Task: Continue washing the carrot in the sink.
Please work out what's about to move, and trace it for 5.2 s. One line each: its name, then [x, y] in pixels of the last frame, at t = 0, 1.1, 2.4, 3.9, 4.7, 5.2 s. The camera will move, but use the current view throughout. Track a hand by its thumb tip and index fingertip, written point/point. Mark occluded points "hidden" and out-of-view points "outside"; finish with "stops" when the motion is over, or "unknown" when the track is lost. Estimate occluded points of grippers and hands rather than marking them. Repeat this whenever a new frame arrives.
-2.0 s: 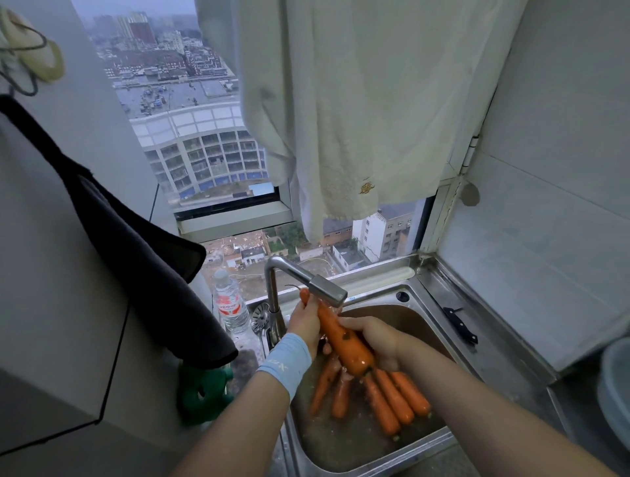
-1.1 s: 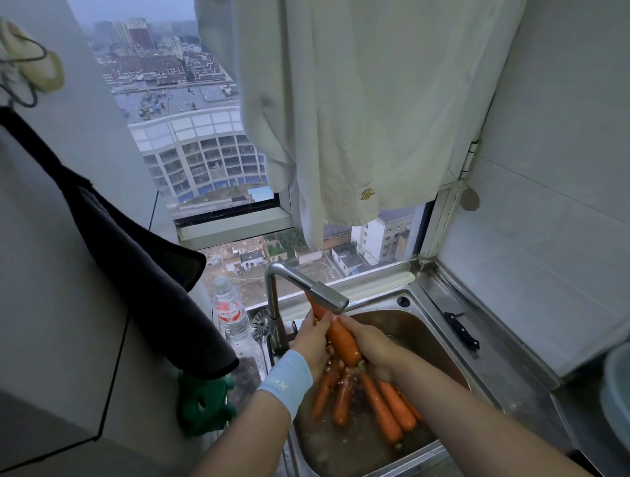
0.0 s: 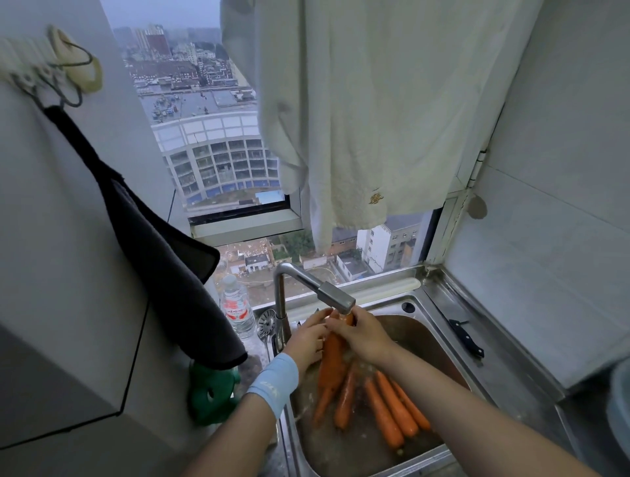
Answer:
large orange carrot with dark spot: [333, 356] [344, 335] [342, 334] [340, 331] [342, 334] [343, 345]
left hand: [333, 332]/[337, 310] [330, 312]/[338, 318] [333, 312]/[338, 318] [333, 310]/[338, 311] [326, 306]/[340, 309] [324, 302]/[339, 306]
right hand: [325, 320]/[330, 316] [354, 313]/[353, 331] [349, 311]/[352, 332] [350, 305]/[345, 331] [341, 309]/[332, 330] [333, 306]/[322, 327]

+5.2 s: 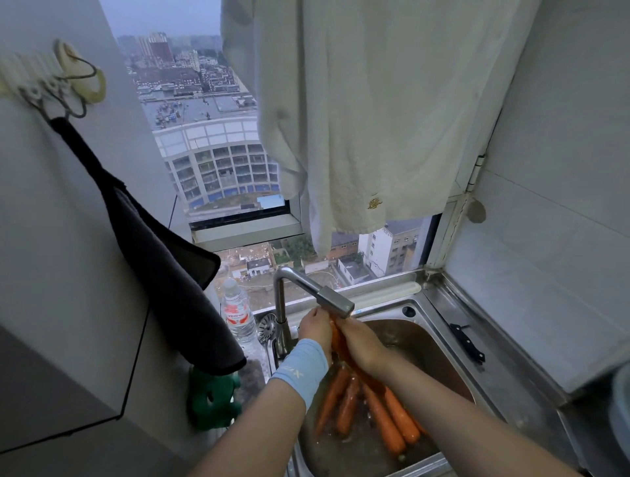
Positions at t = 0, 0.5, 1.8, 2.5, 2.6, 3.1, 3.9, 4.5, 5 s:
large orange carrot with dark spot: [343, 349] [360, 361] [350, 357] [337, 342] [339, 347] [332, 337] [344, 339] [345, 347] [340, 343]
left hand: [324, 306]/[339, 310] [334, 306]/[341, 308] [322, 306]/[329, 305] [338, 329]/[320, 329] [343, 335]/[326, 335] [336, 324]/[347, 351] [333, 324]/[347, 354] [342, 346]/[347, 350] [319, 337]/[325, 331]
right hand: [333, 311]/[321, 332] [353, 310]/[335, 331] [332, 323]/[324, 329] [346, 325]/[368, 317] [339, 326]/[356, 343] [334, 319]/[321, 342] [343, 319]/[329, 343] [342, 339]/[338, 349] [332, 335]/[328, 344]

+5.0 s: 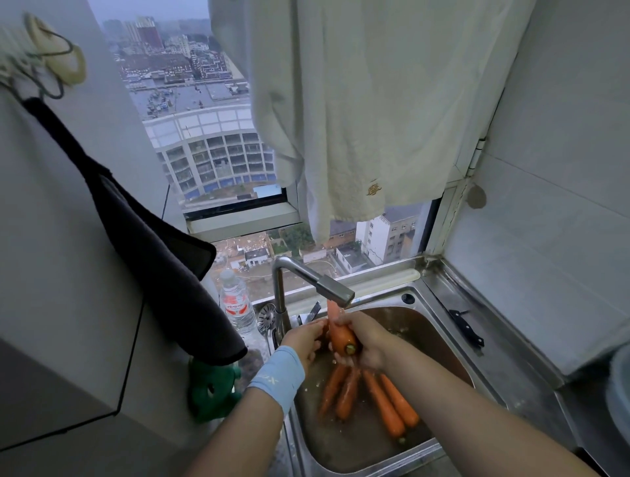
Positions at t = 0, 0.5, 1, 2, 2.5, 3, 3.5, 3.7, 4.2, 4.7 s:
large orange carrot with dark spot: [341, 331] [347, 334] [323, 327] [359, 353] [361, 353] [365, 367] [364, 362] [369, 362] [369, 363] [369, 357]
left hand: [319, 326]/[325, 320] [337, 311]/[333, 314] [314, 309]/[313, 314] [327, 303]/[331, 309] [324, 300]/[337, 306] [317, 314]/[332, 322] [329, 307]/[340, 313] [343, 319]/[347, 315] [341, 320]/[347, 317] [335, 312]/[342, 308]
right hand: [333, 324]/[329, 333] [350, 314]/[345, 340] [330, 308]/[322, 333] [337, 327]/[337, 347] [341, 327]/[337, 344] [338, 326]/[335, 353] [341, 315]/[338, 341] [349, 320]/[344, 349] [350, 319]/[344, 346] [347, 315]/[342, 347]

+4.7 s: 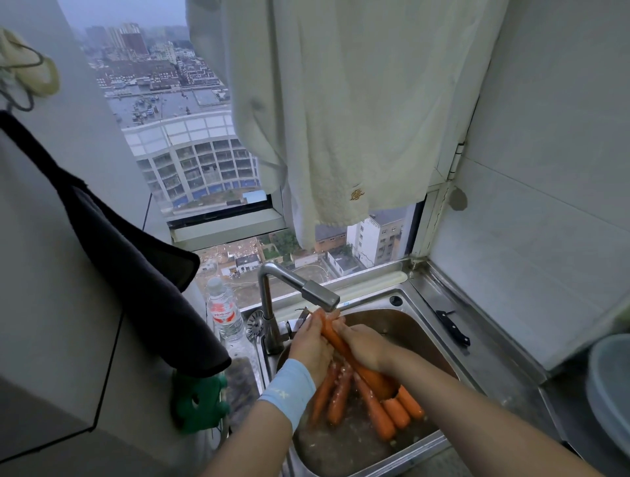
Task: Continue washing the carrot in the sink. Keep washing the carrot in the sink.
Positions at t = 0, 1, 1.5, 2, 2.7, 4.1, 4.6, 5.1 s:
large orange carrot with dark spot: [356, 361] [352, 360] [356, 358] [335, 332] [309, 336] [309, 335] [328, 364] [424, 342]
left hand: [322, 317]/[329, 313] [313, 316]/[327, 320] [315, 312]/[328, 321] [322, 312]/[318, 310] [301, 318]/[300, 322] [324, 326]/[326, 332] [333, 364]/[331, 380] [392, 378]/[391, 383]
right hand: [334, 319]/[329, 351] [332, 325]/[336, 357] [332, 325]/[336, 354] [328, 345]/[327, 331] [309, 343]/[313, 326] [321, 324]/[313, 338] [335, 363]/[333, 373] [415, 381]/[422, 378]

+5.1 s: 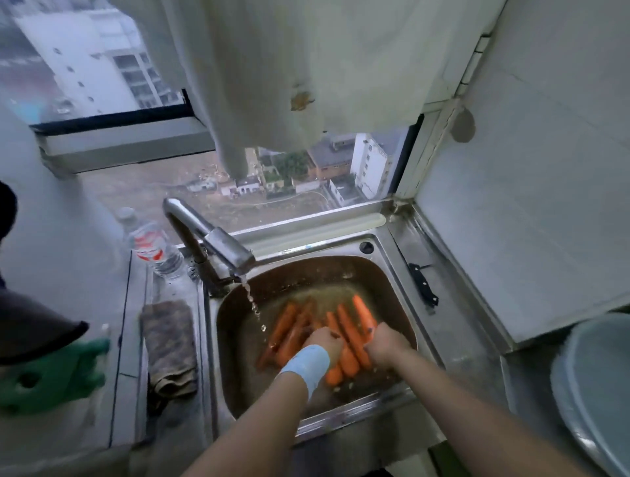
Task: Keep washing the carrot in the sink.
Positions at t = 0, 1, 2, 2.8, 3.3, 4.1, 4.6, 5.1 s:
large orange carrot with dark spot: [366, 320] [321, 345] stops
long orange carrot: [294, 337] [294, 334] [282, 327] [268, 307] [276, 292] [294, 265] stops
left hand: [339, 337]/[340, 340] [284, 369]/[279, 367] [259, 345]/[263, 333] [249, 316]/[256, 317] [246, 299]/[253, 301] [241, 278]/[244, 288] [234, 272]/[243, 295] [238, 272]/[245, 285]
right hand: [365, 342]/[375, 337] [299, 369]/[291, 355] [270, 358]/[262, 327] [239, 313]/[262, 311] [257, 278]/[237, 301] [246, 277]/[246, 286] [250, 276]/[253, 283] [258, 268]/[252, 283]

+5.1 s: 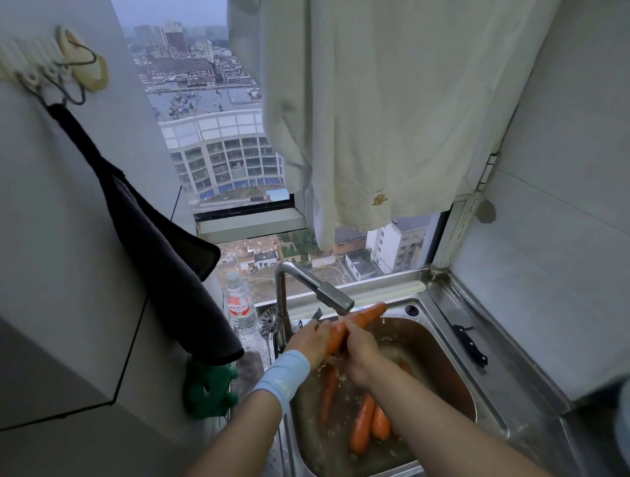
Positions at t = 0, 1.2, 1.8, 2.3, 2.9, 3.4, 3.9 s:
long orange carrot: [354, 325] [355, 319] [356, 317] [355, 326] [354, 327] [368, 328] [368, 321]
left hand: [329, 318]/[330, 331] [335, 316]/[337, 326] [334, 316]/[331, 327] [345, 331]/[347, 343] [337, 328]/[337, 335] [349, 326]/[346, 330] [346, 324]/[345, 326]
right hand: [342, 317]/[333, 331] [341, 313]/[333, 322] [339, 315]/[336, 326] [361, 305]/[345, 323] [345, 307]/[339, 326] [360, 309]/[348, 329] [356, 303]/[346, 326]

